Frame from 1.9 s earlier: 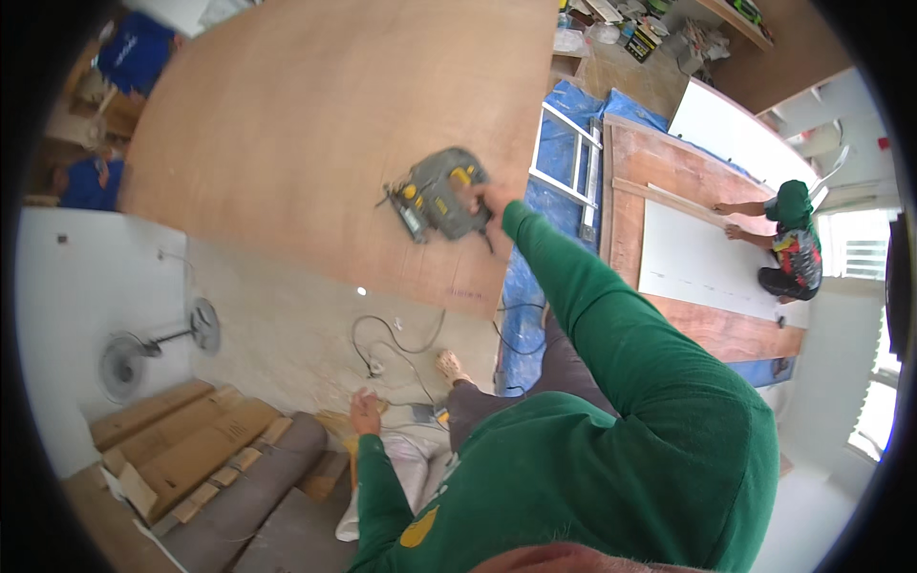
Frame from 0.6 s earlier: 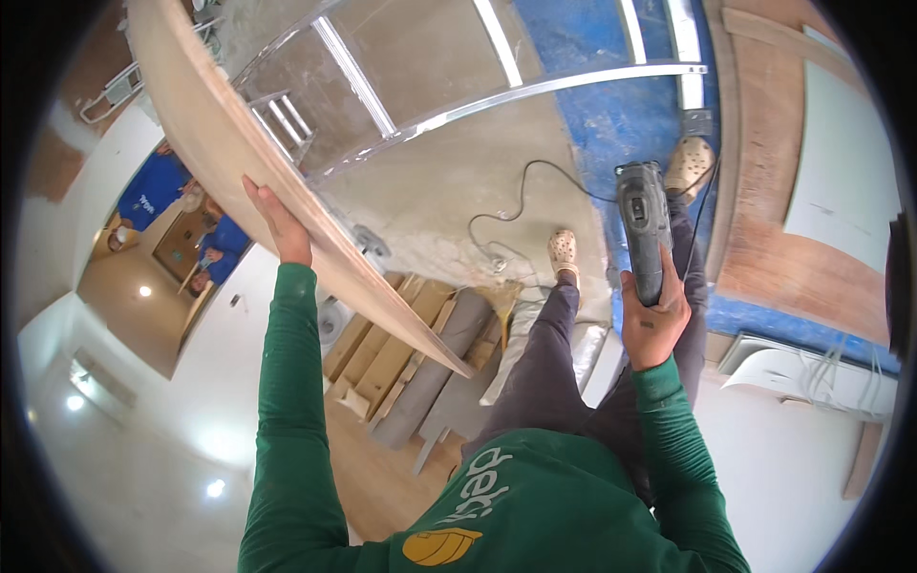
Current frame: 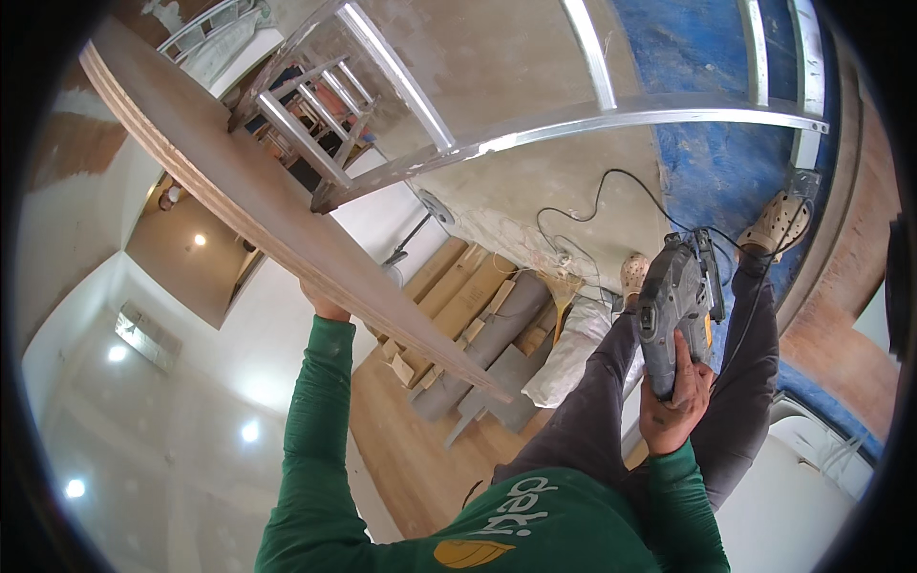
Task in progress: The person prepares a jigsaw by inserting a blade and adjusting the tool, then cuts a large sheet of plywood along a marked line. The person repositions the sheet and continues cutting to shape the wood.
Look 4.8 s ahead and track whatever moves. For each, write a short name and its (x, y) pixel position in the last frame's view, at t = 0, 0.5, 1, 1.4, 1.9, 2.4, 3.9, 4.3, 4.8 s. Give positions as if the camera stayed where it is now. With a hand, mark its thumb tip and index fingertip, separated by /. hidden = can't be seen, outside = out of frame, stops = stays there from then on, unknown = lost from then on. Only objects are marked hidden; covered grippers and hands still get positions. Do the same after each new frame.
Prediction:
grey and yellow corded jigsaw: (673, 305) (671, 306) (676, 307) (682, 308) (628, 442) (484, 564) (262, 486) (265, 513) outside
left hand: (302, 262)/(319, 240) (310, 260)/(321, 243) (310, 265)/(320, 245) (301, 257)/(308, 230) (321, 211)/(300, 188) (291, 535)/(272, 524) (261, 486)/(248, 473) (476, 432)/(481, 398) (577, 403)/(587, 389)
right hand: (656, 383)/(680, 331) (657, 374)/(674, 327) (660, 377)/(680, 326) (667, 376)/(687, 327) (609, 503)/(636, 481) outside (256, 508)/(254, 511) (259, 527)/(240, 531) unknown

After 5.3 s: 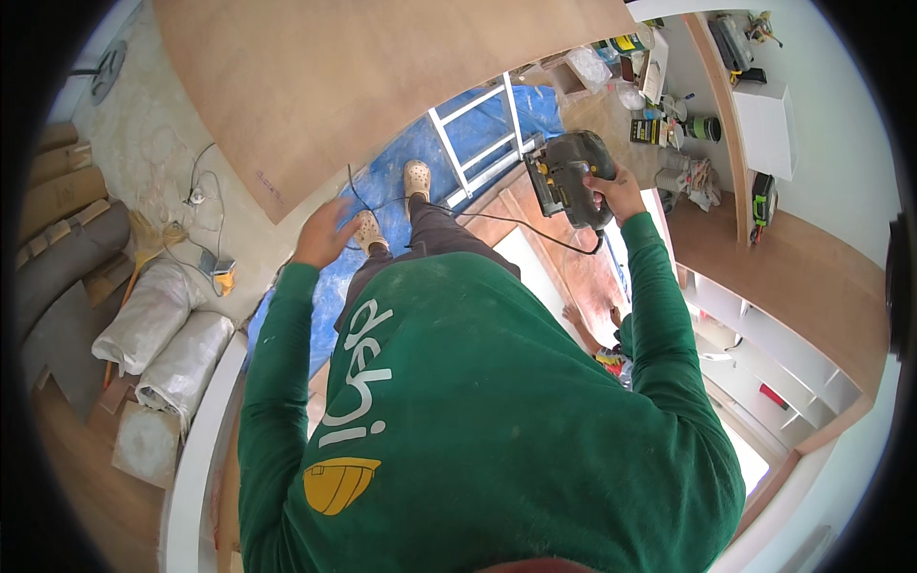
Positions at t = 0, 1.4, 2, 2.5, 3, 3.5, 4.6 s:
grey and yellow corded jigsaw: (573, 178) (605, 167) (601, 148) (603, 153) (604, 157) (562, 125) (544, 93)
left hand: (360, 221)/(352, 204) (616, 156)/(622, 135) (617, 135)/(634, 124) (617, 139)/(634, 129) (608, 144)/(629, 129) (352, 112)/(310, 95) (345, 112)/(296, 103)
right hand: (586, 179)/(588, 169) (615, 170)/(614, 160) (616, 162)/(615, 156) (615, 166)/(616, 158) (609, 167)/(607, 156) (574, 147)/(573, 136) (553, 105)/(557, 103)

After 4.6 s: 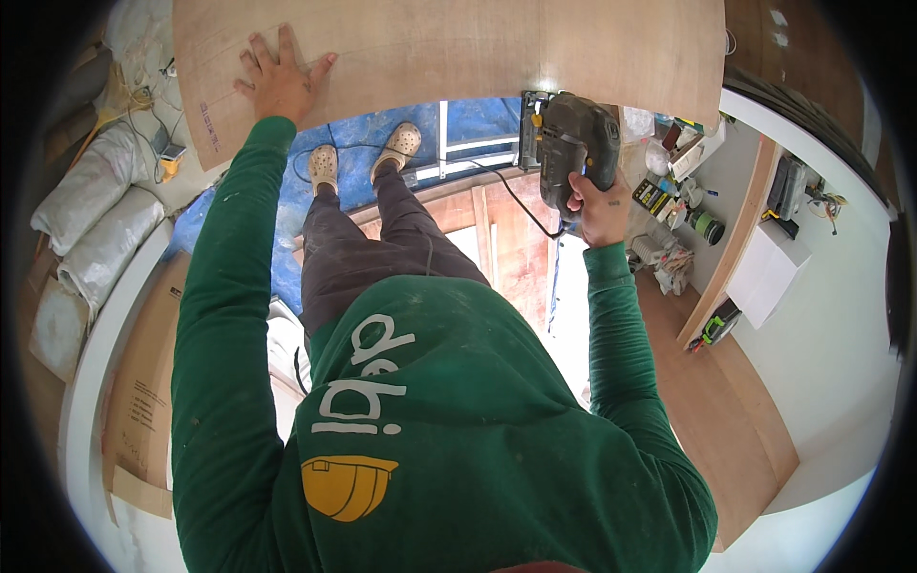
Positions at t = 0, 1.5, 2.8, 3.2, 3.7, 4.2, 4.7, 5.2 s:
grey and yellow corded jigsaw: (573, 150) (569, 149) (567, 148) (567, 147) (567, 146) (568, 142) (555, 116) (555, 112)
left hand: (334, 56)/(283, 24) (333, 57)/(282, 25) (334, 58)/(283, 25) (333, 57)/(283, 26) (332, 59)/(282, 27) (460, 67)/(447, 23) (631, 160)/(608, 159) (630, 153)/(608, 153)

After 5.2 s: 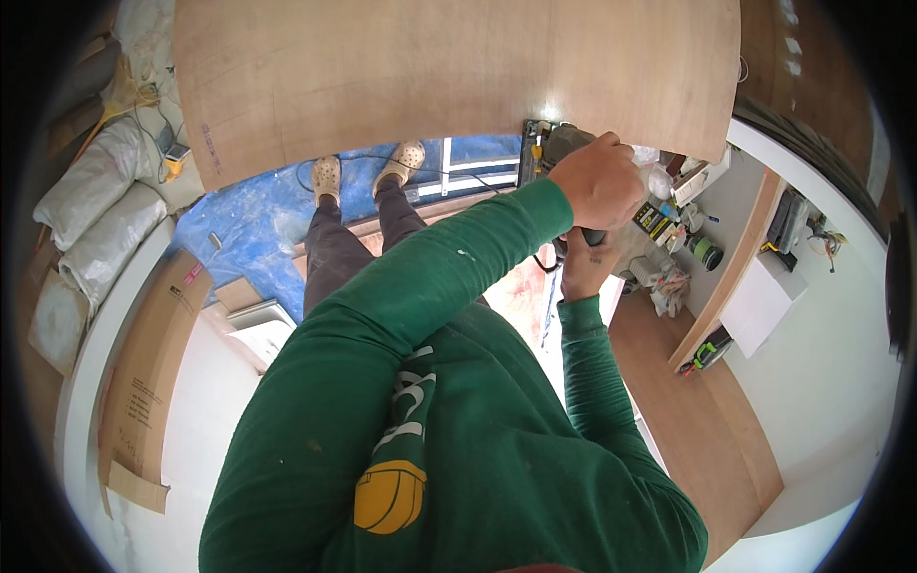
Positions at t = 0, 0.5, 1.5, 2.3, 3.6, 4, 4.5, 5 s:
grey and yellow corded jigsaw: (559, 153) (574, 174) (574, 168) (575, 162) (576, 153) (577, 151) (577, 147) (576, 143)
left hand: (630, 202)/(608, 201) (475, 92)/(465, 60) (257, 132)/(213, 110) (258, 133)/(212, 111) unknown
right hand: (569, 217)/(575, 218) (570, 211)/(573, 217) (573, 194)/(576, 204) (574, 190)/(578, 200) (577, 181)/(580, 191) (580, 177)/(581, 188) (579, 173)/(582, 183) (580, 170)/(582, 180)

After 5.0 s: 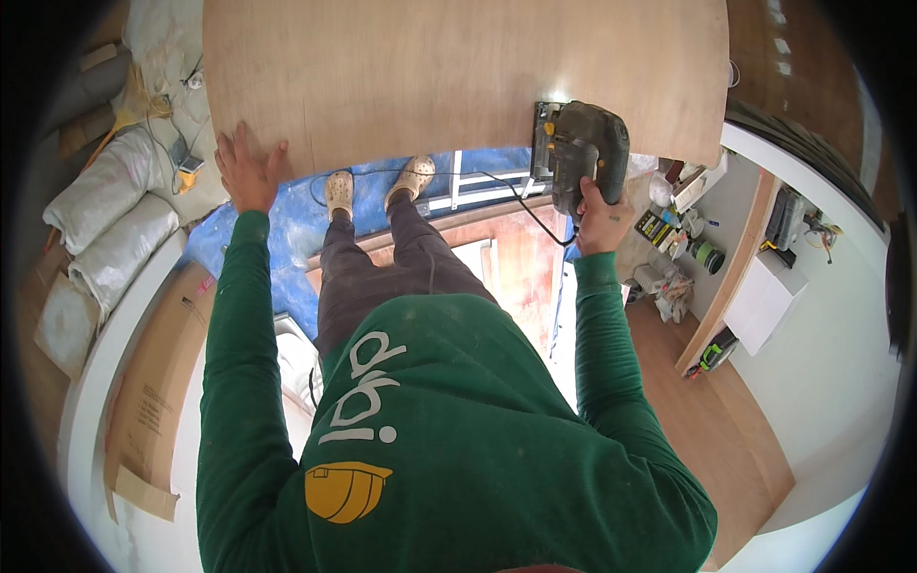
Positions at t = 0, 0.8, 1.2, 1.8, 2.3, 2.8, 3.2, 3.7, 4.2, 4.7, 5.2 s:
grey and yellow corded jigsaw: (582, 153) (582, 156) (583, 147) (583, 143) (583, 140) (583, 137) (584, 134) (585, 131) (584, 128) (586, 123) (586, 120)

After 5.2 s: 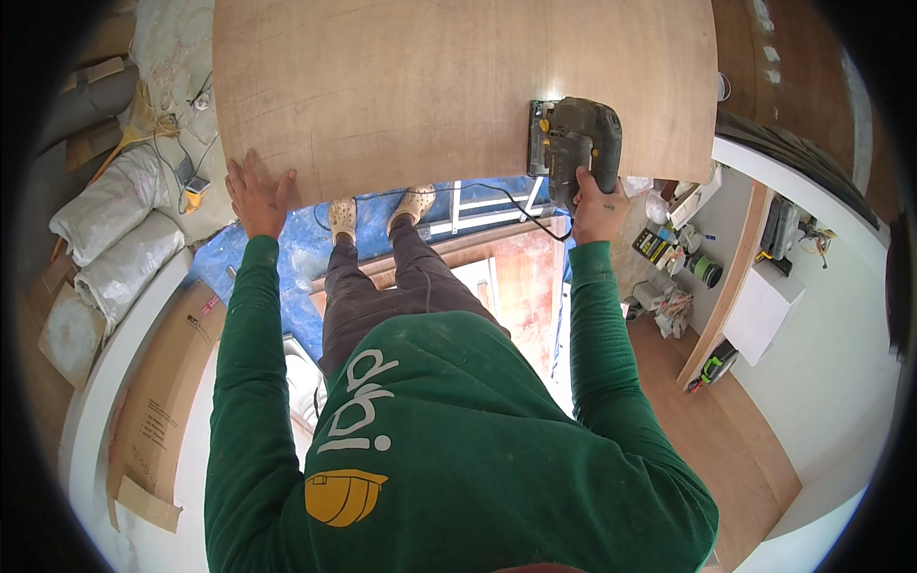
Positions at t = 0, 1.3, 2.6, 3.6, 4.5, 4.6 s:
grey and yellow corded jigsaw: (577, 148) (572, 137) (564, 129) (567, 131) (545, 148) (544, 168)
right hand: (581, 168)/(585, 176) (575, 156)/(578, 160) (569, 152)/(574, 152) (571, 151)/(575, 153) (575, 153)/(579, 155) (588, 149)/(588, 154)

